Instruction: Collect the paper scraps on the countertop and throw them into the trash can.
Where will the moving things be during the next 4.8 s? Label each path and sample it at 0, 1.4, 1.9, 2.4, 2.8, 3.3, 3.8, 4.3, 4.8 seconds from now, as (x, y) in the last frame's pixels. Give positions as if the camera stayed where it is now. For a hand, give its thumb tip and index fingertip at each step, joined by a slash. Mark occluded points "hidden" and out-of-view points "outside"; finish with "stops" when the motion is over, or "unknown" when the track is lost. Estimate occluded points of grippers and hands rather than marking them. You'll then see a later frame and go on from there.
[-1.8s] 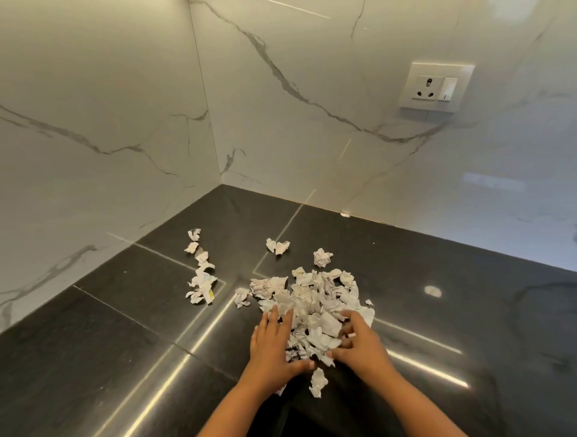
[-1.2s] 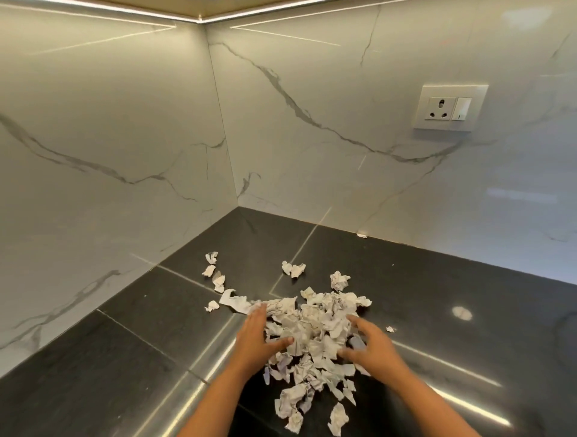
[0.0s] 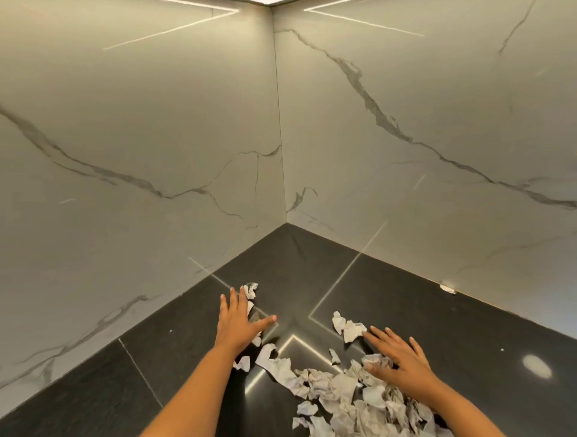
bunch of white paper scraps: (361, 401) outside outside outside outside outside outside outside outside
left hand: (276, 315)/(239, 285) (296, 394)/(267, 353) outside/(285, 382) outside outside outside outside outside outside
right hand: (365, 363)/(360, 330) (404, 435)/(405, 428) outside outside outside outside outside outside/(388, 432) outside

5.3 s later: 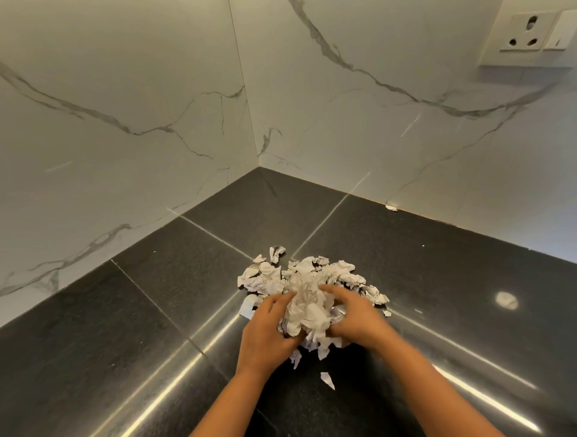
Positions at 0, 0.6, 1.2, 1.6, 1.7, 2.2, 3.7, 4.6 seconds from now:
bunch of white paper scraps: (309, 314) (306, 311) (300, 317) (298, 314) (303, 313) (335, 309) outside outside
left hand: (307, 329)/(298, 290) (295, 319)/(269, 275) (308, 323)/(285, 277) (303, 310)/(291, 284) (303, 307)/(294, 286) (330, 299)/(332, 282) outside outside
right hand: (326, 326)/(316, 285) (319, 287)/(330, 262) (299, 346)/(295, 276) (300, 325)/(289, 290) (306, 321)/(291, 294) (331, 318)/(328, 304) outside outside

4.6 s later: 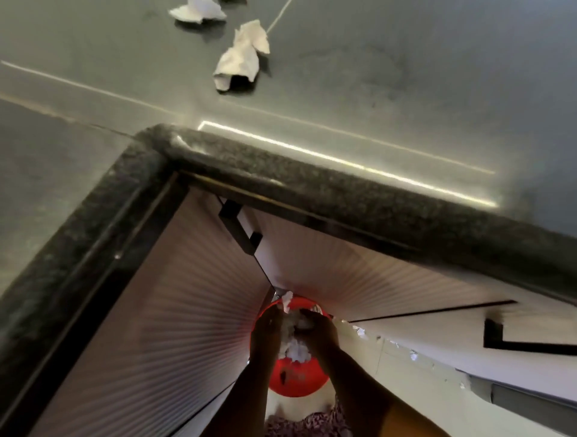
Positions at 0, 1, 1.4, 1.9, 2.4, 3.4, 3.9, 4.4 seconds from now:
left hand: (281, 310)/(286, 306) (290, 310)/(300, 297) (244, 261)/(275, 230) (33, 24)/outside outside outside outside outside
right hand: (295, 334)/(299, 314) (319, 352)/(302, 330) (291, 298)/(275, 280) (339, 93)/(358, 46) outside outside outside outside

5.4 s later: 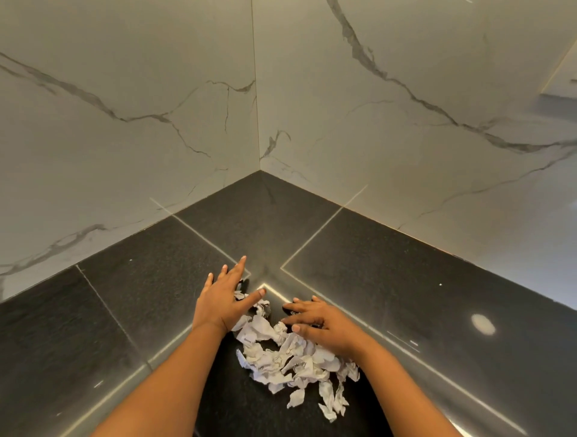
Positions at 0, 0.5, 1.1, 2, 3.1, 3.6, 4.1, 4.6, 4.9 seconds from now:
bunch of white paper scraps: (288, 356) (293, 375) (316, 420) (303, 386) (303, 379) (307, 392) (304, 391) (301, 384) (307, 402)
left hand: (264, 289)/(246, 253) (254, 292)/(251, 263) (313, 401)/(305, 335) (321, 417)/(310, 329) (327, 415)/(313, 346) (326, 404)/(312, 358) (323, 399)/(310, 355) (322, 401)/(307, 366) (317, 400)/(305, 389)
right hand: (292, 328)/(281, 318) (312, 367)/(304, 345) outside/(370, 391) outside/(299, 345) (287, 403)/(292, 361) outside/(298, 353) outside/(298, 348) (277, 426)/(291, 351) (288, 421)/(295, 383)

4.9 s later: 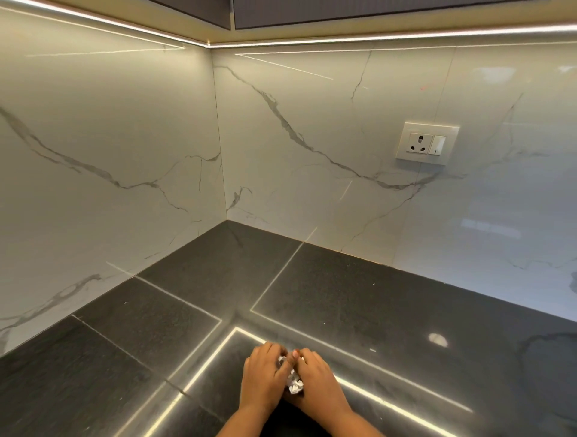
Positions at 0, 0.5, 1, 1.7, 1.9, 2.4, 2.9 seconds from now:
bunch of white paper scraps: (292, 378) (299, 402) (299, 422) (301, 429) (302, 432) outside outside
left hand: (299, 356)/(290, 363) (295, 369)/(290, 391) (296, 383)/(292, 409) (296, 390)/(289, 418) (294, 393)/(289, 424) outside outside
right hand: (281, 387)/(282, 362) (288, 399)/(288, 385) (297, 428)/(292, 418) (304, 436)/(300, 423) (306, 432)/(301, 423) outside outside

